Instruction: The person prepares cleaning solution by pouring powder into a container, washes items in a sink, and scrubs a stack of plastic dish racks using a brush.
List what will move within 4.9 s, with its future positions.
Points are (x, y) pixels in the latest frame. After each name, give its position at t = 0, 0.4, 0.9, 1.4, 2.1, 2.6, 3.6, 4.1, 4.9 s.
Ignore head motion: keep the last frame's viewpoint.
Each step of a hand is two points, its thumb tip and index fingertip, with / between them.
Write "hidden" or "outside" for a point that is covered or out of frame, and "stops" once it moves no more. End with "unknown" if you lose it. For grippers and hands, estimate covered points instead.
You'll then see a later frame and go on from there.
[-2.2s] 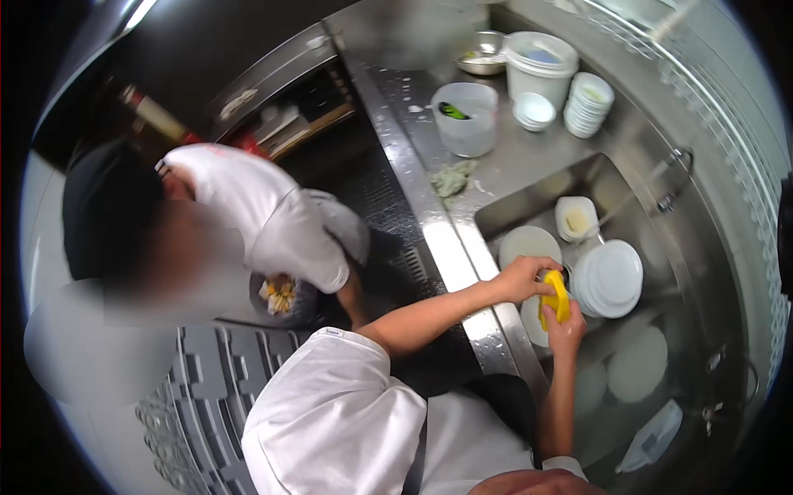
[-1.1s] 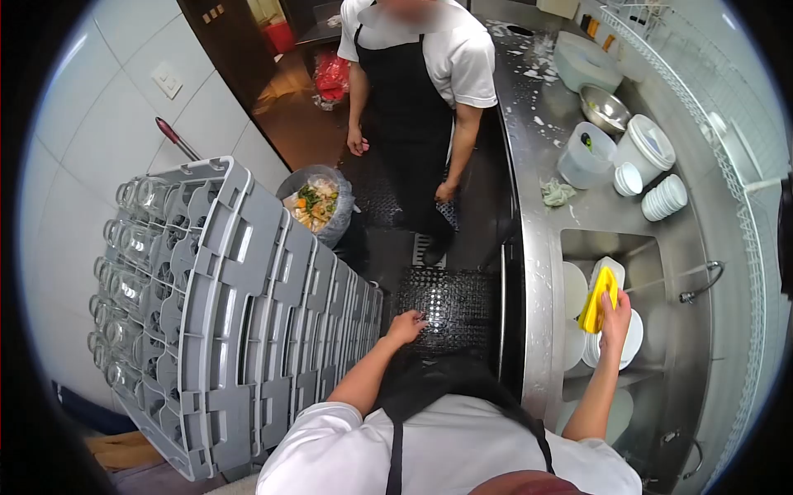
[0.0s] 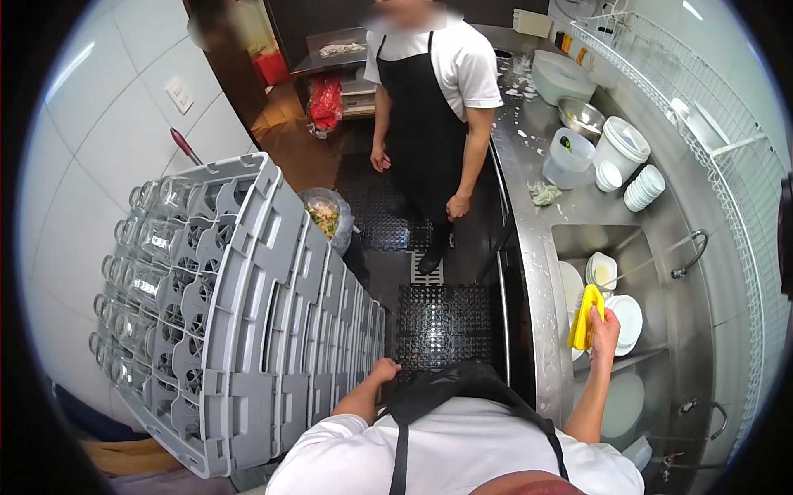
yellow scrub brush: (586, 317) (608, 297) (590, 142) (591, 140) (592, 137) (607, 153) (627, 391) (629, 409) (628, 440)
left hand: (402, 367)/(395, 367) (403, 362)/(396, 363) (415, 307)/(407, 304) (400, 325)/(390, 324) (386, 348)/(377, 348) (390, 357)/(382, 354) (476, 374)/(470, 365) (486, 387)/(478, 380) (493, 363)/(495, 360)
right hand: (595, 307)/(594, 310) (610, 289)/(609, 296) (584, 129)/(592, 130) (564, 157)/(564, 156) (588, 121)/(597, 131) (609, 139)/(618, 150) (636, 392)/(635, 397) (637, 410)/(634, 414) (635, 445)/(636, 435)

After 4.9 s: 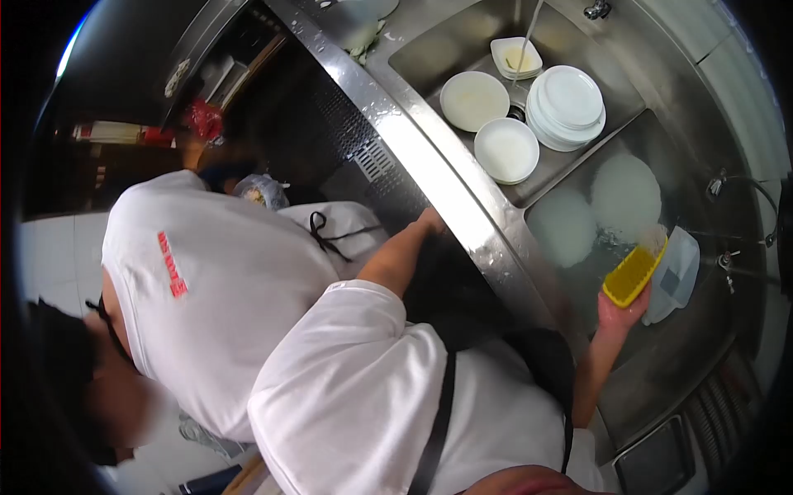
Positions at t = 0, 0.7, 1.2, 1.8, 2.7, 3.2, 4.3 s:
yellow scrub brush: (634, 269) (660, 270) (603, 177) (492, 107) (271, 90) outside outside
left hand: (449, 221)/(451, 216) (379, 192)/(374, 189) (302, 17)/(292, 15) outside outside outside outside
right hand: (649, 275)/(643, 258) (665, 283)/(661, 265) (624, 195)/(616, 170) (499, 113)/(511, 104) (261, 99)/(265, 99) outside outside

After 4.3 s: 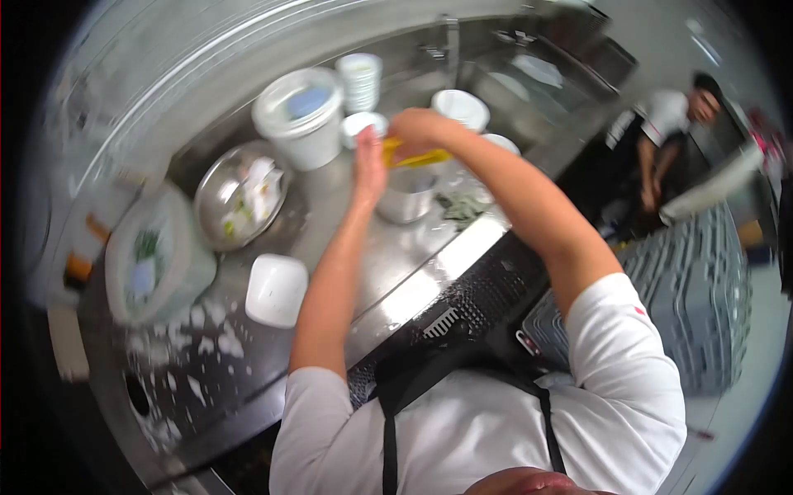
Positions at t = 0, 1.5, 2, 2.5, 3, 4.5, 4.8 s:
yellow scrub brush: (414, 153) hidden (540, 173) (673, 354) (713, 357) (712, 370) (709, 363)
utensil with black and green handle: hidden (401, 133) (411, 151) (415, 157) stops
left hand: (369, 141)/(367, 129) (392, 131)/(382, 127) (410, 129)/(396, 118) (666, 321)/(684, 297) (726, 323)/(727, 308) stops
right hand: (399, 162)/(397, 144) (398, 187)/(393, 172) (535, 194)/(550, 180) (675, 348)/(673, 353) (708, 354)/(712, 364) (711, 364)/(717, 372) (708, 357)/(713, 364)

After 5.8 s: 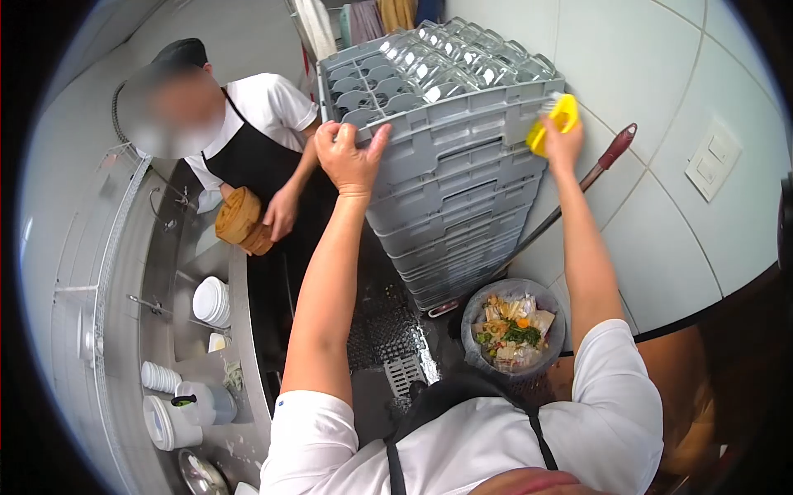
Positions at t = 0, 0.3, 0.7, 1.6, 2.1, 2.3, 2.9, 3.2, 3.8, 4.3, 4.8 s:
yellow scrub brush: (553, 124) (532, 140) (491, 166) (470, 185) (505, 186) (477, 191) (455, 202) (472, 199) (462, 213) (446, 250) (466, 245)
left hand: (388, 129)/(355, 135) (388, 129)/(355, 136) (388, 127)/(354, 134) (391, 128)/(356, 135) (392, 127)/(355, 135) (392, 128)/(356, 136) (388, 130)/(353, 141) (389, 127)/(356, 137) (345, 173)/(313, 158) (180, 313)/(180, 315) (154, 298)/(158, 301)
right hand: (542, 115)/(561, 113) (528, 135)/(547, 135) (478, 161)/(500, 163) (459, 195)/(476, 184) (493, 182)/(509, 180) (462, 200)/(478, 194) (444, 213)/(460, 200) (466, 206)/(478, 193) (454, 208)/(474, 197) (438, 239)/(452, 237) (460, 228)/(464, 234)

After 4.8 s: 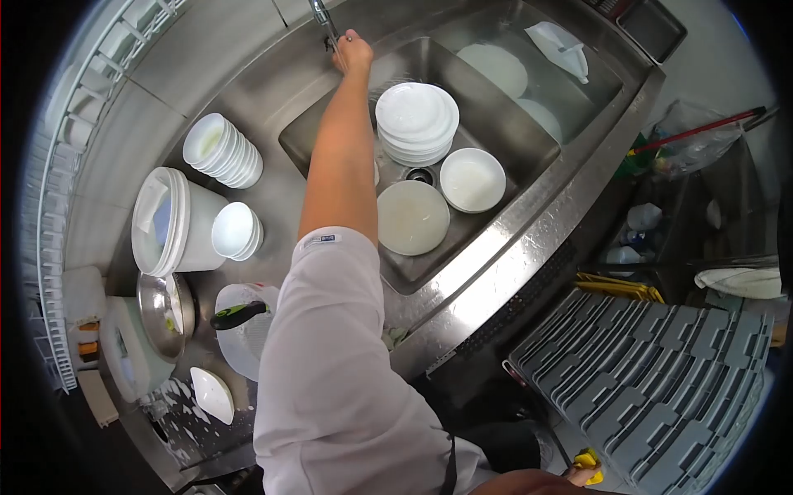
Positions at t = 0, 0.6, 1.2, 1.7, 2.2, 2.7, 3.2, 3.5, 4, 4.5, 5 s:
yellow scrub brush: (587, 467) (589, 483) outside outside outside outside outside outside outside (615, 494) outside
chrome faucet handle: (337, 45) (341, 57) (346, 74) stops
left hand: (350, 32)/(352, 40) (471, 77)/(475, 77) unknown
right hand: (602, 463)/(596, 459) (595, 483)/(598, 481) outside outside outside outside outside outside outside (619, 494)/(620, 494) outside

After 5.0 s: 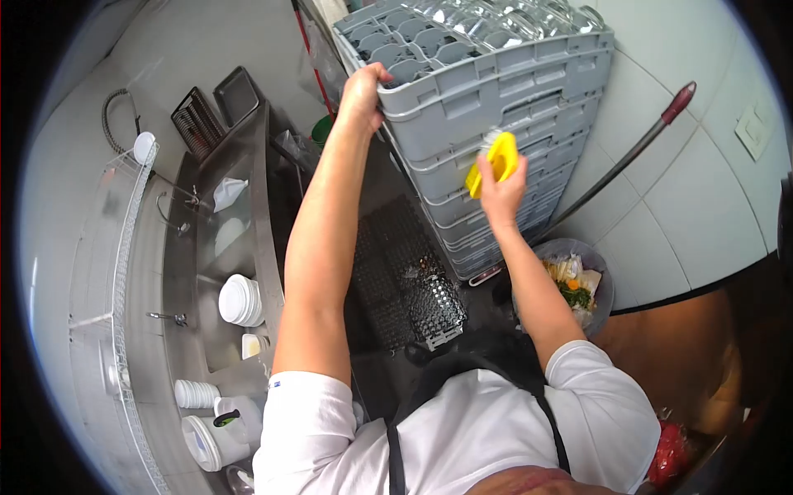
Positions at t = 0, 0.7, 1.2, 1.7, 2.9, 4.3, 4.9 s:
yellow scrub brush: (492, 163) (457, 176) (494, 161) (467, 172) (486, 113) (491, 102) (510, 113)
right hand: (481, 158)/(500, 156) (446, 182)/(468, 168) (484, 153)/(503, 153) (454, 167)/(477, 157) (469, 106)/(500, 94) (475, 93)/(503, 83) (503, 103)/(526, 98)

